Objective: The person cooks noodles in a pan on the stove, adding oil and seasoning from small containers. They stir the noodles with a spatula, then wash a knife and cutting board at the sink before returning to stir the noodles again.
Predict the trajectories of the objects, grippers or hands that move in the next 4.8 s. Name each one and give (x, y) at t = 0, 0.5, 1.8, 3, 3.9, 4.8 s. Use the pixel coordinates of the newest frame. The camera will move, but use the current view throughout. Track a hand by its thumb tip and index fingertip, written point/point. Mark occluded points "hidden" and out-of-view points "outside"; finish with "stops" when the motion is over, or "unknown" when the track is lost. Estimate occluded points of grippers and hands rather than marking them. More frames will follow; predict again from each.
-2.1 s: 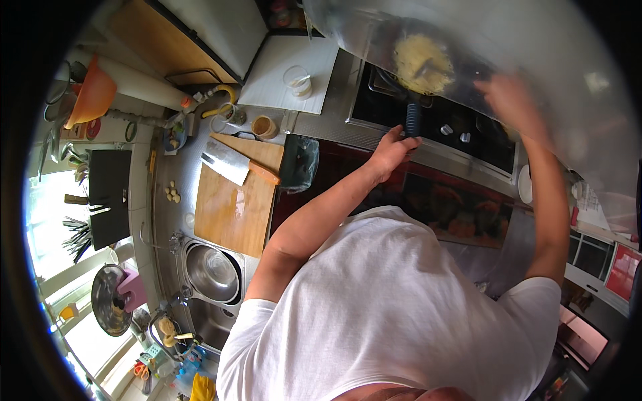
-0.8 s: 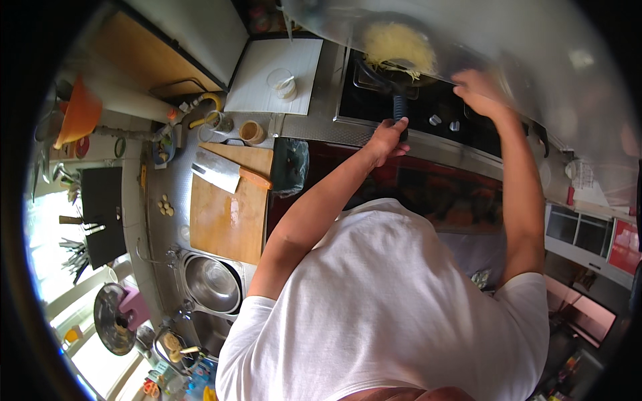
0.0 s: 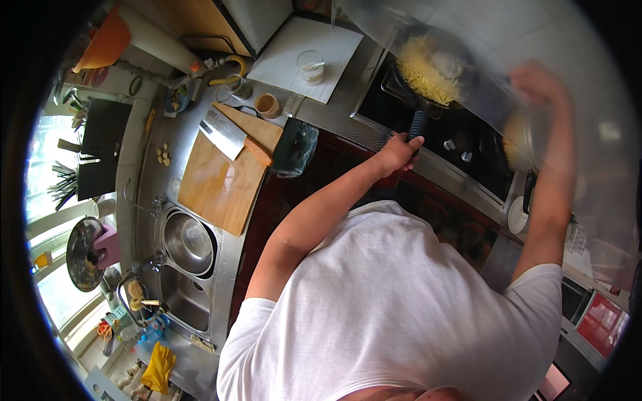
metal spatula: (480, 74) (463, 64) (498, 88) (474, 92) (471, 91) (460, 102)
yellow noodles: (426, 70) (431, 79) (437, 68) (438, 80) (440, 72) (442, 71)
right hand: (515, 79)/(521, 87) (487, 73)/(488, 66) (514, 90)/(518, 97) (511, 126)/(507, 113) (483, 111)/(482, 97) (480, 125)/(482, 120)

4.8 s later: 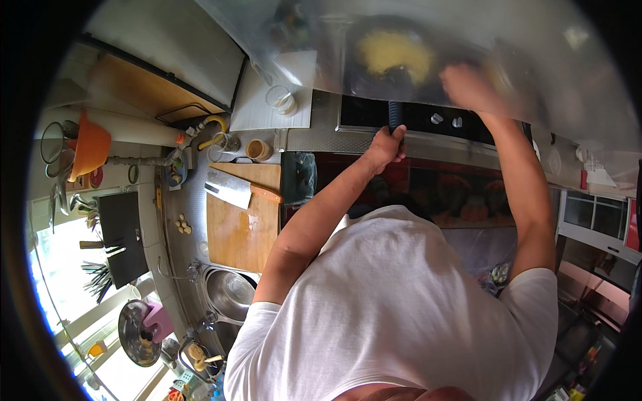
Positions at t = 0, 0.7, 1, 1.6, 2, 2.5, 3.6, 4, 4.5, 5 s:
metal spatula: (423, 76) (450, 76) (443, 52) (441, 35) (426, 26) (417, 44) (430, 74) (405, 67) stops
yellow noodles: (395, 55) (391, 55) (394, 54) (388, 60) (387, 63) (396, 69) (391, 58) stops
clear plastic jar lid: (217, 144) (217, 144) (217, 144) (217, 144) (217, 144) (217, 144) (217, 144) (217, 144) (210, 157) (210, 163)
left hand: (403, 126)/(401, 136) (412, 122)/(405, 127) (412, 122)/(405, 127) (410, 122)/(403, 127) (410, 123)/(403, 128) (410, 123)/(403, 129) (364, 156)/(358, 154) (272, 191)/(261, 189) (230, 159)/(215, 150) (224, 168)/(210, 151)
right hand: (451, 89)/(451, 84) (488, 88)/(476, 82) (472, 74)/(465, 64) (467, 30)/(475, 32) (457, 17)/(468, 19) (447, 43)/(446, 38) (449, 99)/(450, 85) (391, 115)/(389, 99) (273, 162)/(273, 135) (256, 165)/(257, 139)

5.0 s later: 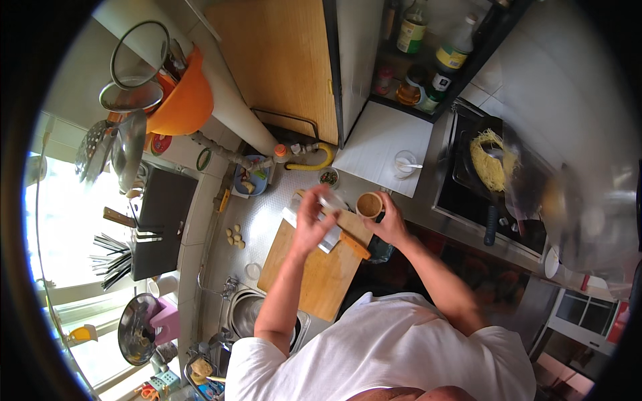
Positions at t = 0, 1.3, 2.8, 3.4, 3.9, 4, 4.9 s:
jar of brown seasoning powder: (370, 207) (419, 275) hidden hidden hidden hidden hidden
clear plastic jar lid: (327, 202) (411, 262) hidden hidden hidden hidden hidden
clear jar of dark spices: (329, 179) (329, 179) (329, 179) (329, 179) (335, 181) (350, 191) (388, 245)
left hand: (337, 211)/(325, 186) (394, 293)/(427, 237) (446, 40)/(433, 22) (289, 194)/(279, 181) (286, 232)/(278, 222) (292, 233)/(285, 224) (259, 262)/(241, 262)
right hand: (363, 218)/(373, 194) (419, 275)/(379, 245) (460, 252)/(452, 247) (362, 218)/(367, 196) (333, 192)/(341, 171) (347, 202)/(354, 180) (389, 256)/(394, 225)

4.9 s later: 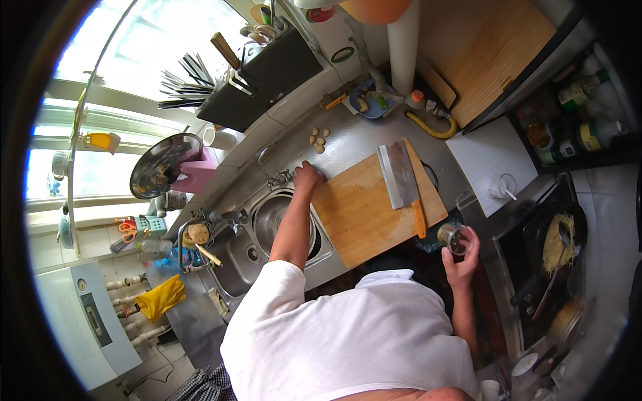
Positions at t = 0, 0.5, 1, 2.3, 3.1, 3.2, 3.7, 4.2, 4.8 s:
clear jar of dark spices: (453, 239) (426, 220) (427, 234) (433, 250) (422, 287) (414, 283) (68, 79) (79, 77) hidden
translucent round jar lid: (317, 175) (414, 208) (417, 224) (424, 236) (412, 287) (398, 293) (72, 73) hidden hidden
left hand: (323, 173)/(306, 163) (403, 214)/(404, 192) (404, 230)/(408, 195) (413, 240)/(409, 207) (396, 280)/(431, 260) (392, 277)/(429, 253) unknown
right hand: (446, 248)/(467, 227) (409, 227)/(431, 196) (406, 235)/(427, 206) (412, 245)/(432, 220) (436, 260)/(403, 237) (447, 247)/(405, 226) (434, 229)/(425, 224) (441, 245)/(438, 236) (515, 297)/(522, 291)

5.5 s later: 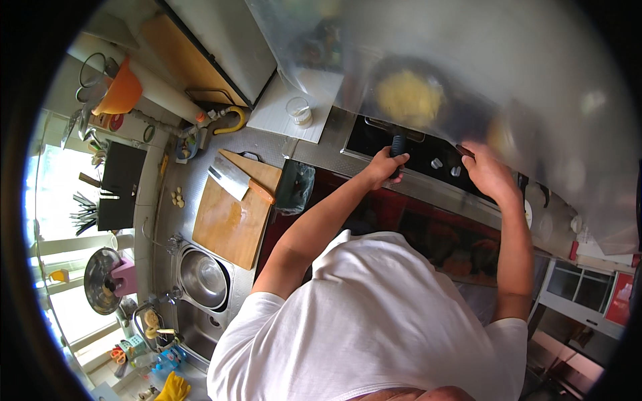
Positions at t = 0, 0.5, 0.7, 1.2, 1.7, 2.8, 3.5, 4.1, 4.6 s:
metal spatula: (444, 135) (445, 108) (463, 93) (452, 93) (436, 78) (433, 103) (445, 123) (469, 86) (458, 77)
left hand: (407, 154)/(399, 152) (409, 164)/(394, 153) (409, 165)/(393, 153) (408, 166)/(397, 160) (408, 166)/(397, 157) (406, 170)/(390, 154) stops
right hand: (464, 155)/(466, 145) (470, 123)/(472, 125) (487, 110)/(489, 113) (478, 92)/(483, 97) (454, 78)/(458, 79) (454, 117)/(454, 117) (469, 137)/(471, 135) (487, 84)/(493, 88) (484, 75)/(492, 82)

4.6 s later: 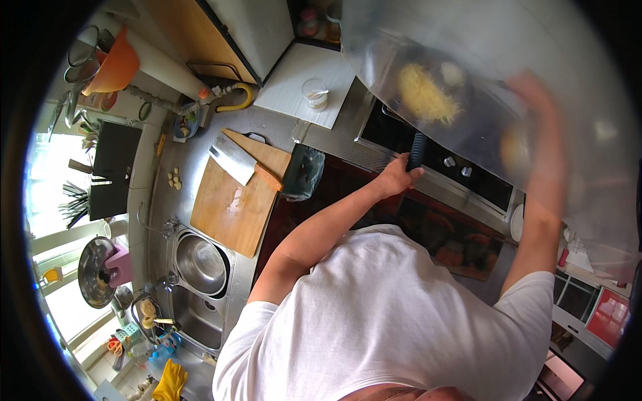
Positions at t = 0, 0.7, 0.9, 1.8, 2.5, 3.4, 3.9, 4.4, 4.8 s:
metal spatula: (481, 80) (470, 111) (476, 109) (461, 100) (477, 110) (464, 71) (466, 115) (459, 116) (466, 116)
right hand: (509, 84)/(516, 92) (494, 129)/(493, 126) (497, 133)/(495, 134) (476, 121)/(478, 116) (506, 126)/(507, 129) (491, 75)/(495, 78) (490, 129)/(490, 125) (482, 132)/(484, 134) (494, 130)/(494, 128)

